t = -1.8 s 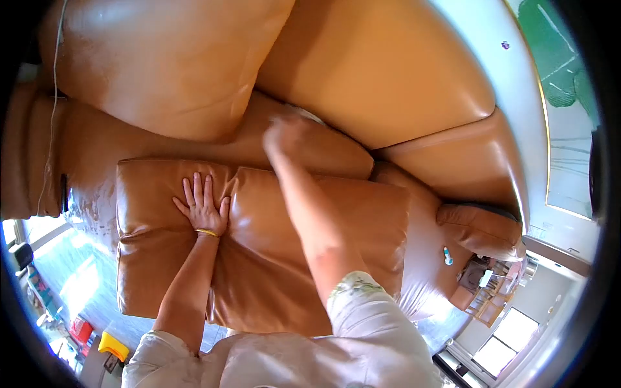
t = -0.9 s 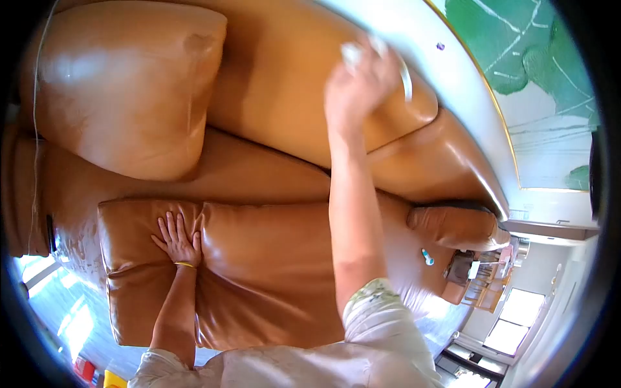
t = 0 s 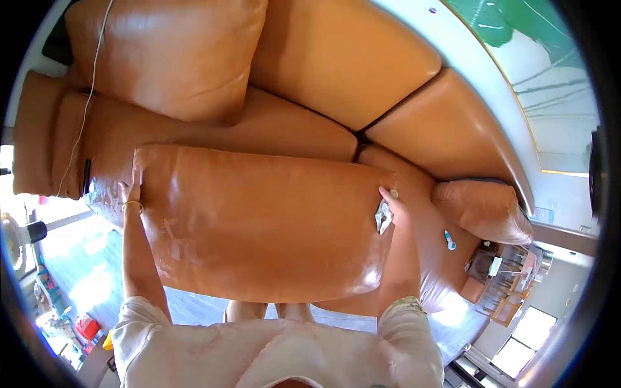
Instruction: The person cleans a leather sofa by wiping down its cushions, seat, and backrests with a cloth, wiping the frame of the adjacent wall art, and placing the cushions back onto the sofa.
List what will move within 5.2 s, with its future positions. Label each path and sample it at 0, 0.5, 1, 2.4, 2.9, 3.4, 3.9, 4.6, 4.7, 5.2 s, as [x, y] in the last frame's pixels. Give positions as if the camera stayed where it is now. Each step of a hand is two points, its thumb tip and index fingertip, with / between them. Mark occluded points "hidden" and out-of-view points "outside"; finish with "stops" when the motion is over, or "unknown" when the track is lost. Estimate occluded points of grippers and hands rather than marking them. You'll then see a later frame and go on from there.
white cleaning cloth: [384, 213] [417, 294] [501, 208] [353, 197] [278, 247] [297, 234] [318, 221] [389, 261] [355, 234] [357, 270]
long brown leather cushion: [264, 223] [280, 255] [384, 121] [348, 156] [356, 169] [340, 171] [329, 172] [328, 155] [329, 151] [375, 173]
left hand: [133, 167]/[122, 181] [116, 223]/[125, 221] [215, 24]/[192, 25] [305, 57]/[298, 20] [388, 151]/[411, 124] unknown
right hand: [381, 187]/[383, 192] [427, 278]/[431, 273] [514, 191]/[509, 195] [352, 193]/[357, 192] [274, 246]/[271, 235] unknown

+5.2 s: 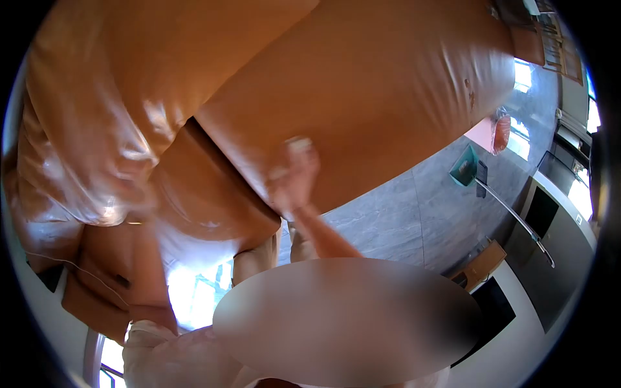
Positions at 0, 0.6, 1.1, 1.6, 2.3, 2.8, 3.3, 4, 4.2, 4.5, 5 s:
white cleaning cloth: [298, 146] [356, 56] [275, 77] [480, 96] [517, 78] [521, 76] [506, 53] outside outside outside outside
blue and white toy pen: outside outside outside outside outside outside outside outside [399, 4] outside outside
right hand: [307, 162]/[304, 153] [365, 63]/[361, 64] [271, 103]/[268, 77] [474, 98]/[480, 90] [519, 77]/[517, 77] [516, 70]/[515, 67] [499, 53]/[497, 50] outside outside outside outside

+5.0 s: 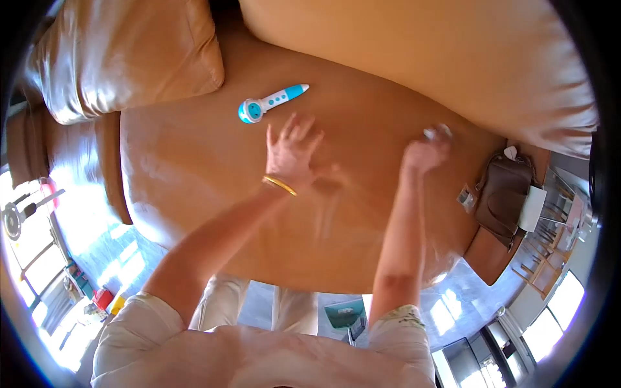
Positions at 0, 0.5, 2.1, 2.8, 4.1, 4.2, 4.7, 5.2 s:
white cleaning cloth: [438, 133] [426, 117] [242, 230] [338, 223] [500, 247] [478, 254] [501, 255] [460, 229]
blue and white toy pen: [272, 102] [181, 131] [175, 125] [456, 148] [482, 139] stops
left hand: [330, 173]/[317, 126] [181, 138]/[172, 129] [184, 129]/[175, 129] [462, 175]/[453, 145] [423, 172]/[442, 147] unknown
right hand: [425, 129]/[426, 125] [409, 114]/[412, 111] [251, 234]/[251, 223] [345, 239]/[347, 227] [485, 257]/[492, 250] [470, 263]/[474, 257] [485, 262]/[496, 252] [447, 231]/[461, 221]

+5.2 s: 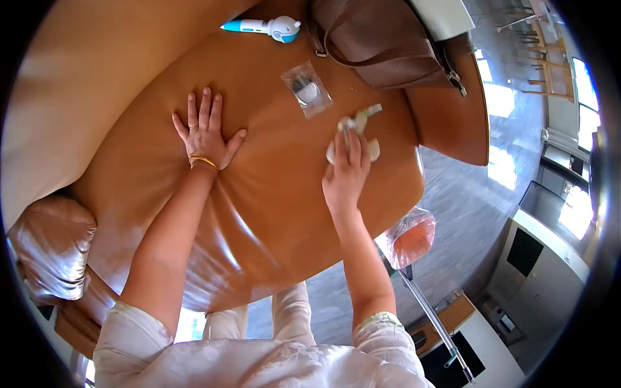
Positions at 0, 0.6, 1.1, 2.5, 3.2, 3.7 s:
white cleaning cloth: [353, 136] [330, 152] [289, 127] [336, 283] hidden hidden
right hand: [338, 154]/[341, 128] [321, 159]/[319, 136] [276, 147]/[269, 123] [314, 286]/[315, 273] [209, 336]/[213, 326] [195, 341]/[199, 334]

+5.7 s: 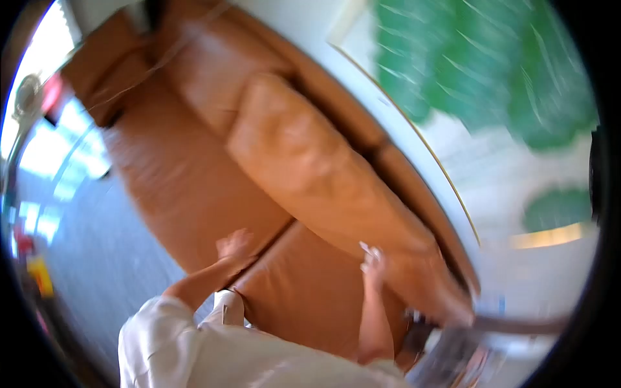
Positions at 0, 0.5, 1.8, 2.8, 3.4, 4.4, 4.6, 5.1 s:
white cleaning cloth: [370, 254] [364, 337] [468, 311] [476, 280] [454, 280] [477, 269] [464, 250] [451, 223]
left hand: [256, 256]/[249, 235] [210, 339]/[189, 325] [294, 299]/[277, 286] [445, 255]/[457, 233] [444, 254]/[456, 231] [447, 254]/[457, 232] [448, 254]/[457, 233] [410, 212]/[398, 201]
right hand: [370, 256]/[372, 251] [375, 330]/[369, 326] [479, 308]/[476, 308] [474, 281]/[476, 276] [453, 280]/[451, 281] [475, 270]/[476, 266] [461, 253]/[463, 247] [444, 225]/[448, 220]

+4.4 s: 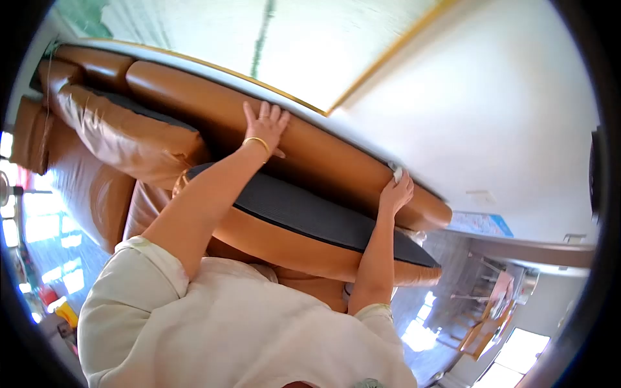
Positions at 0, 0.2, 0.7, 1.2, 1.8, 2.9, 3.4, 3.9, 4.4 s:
white cleaning cloth: [397, 173] [322, 138] [241, 101] [173, 89] [118, 83] [94, 78] [121, 62] [81, 60] [82, 40]
left hand: [282, 155]/[285, 110] [280, 154]/[285, 112] [133, 120]/[129, 114] [132, 119]/[131, 115] [128, 124]/[127, 120] [97, 74]/[96, 68] [124, 70]/[124, 64] [79, 57]/[82, 58] [79, 39]/[79, 41]
right hand: [392, 176]/[394, 167] [315, 145]/[318, 134] [229, 109]/[238, 97] [178, 102]/[168, 93] [124, 91]/[118, 81] [152, 90]/[156, 68] stops

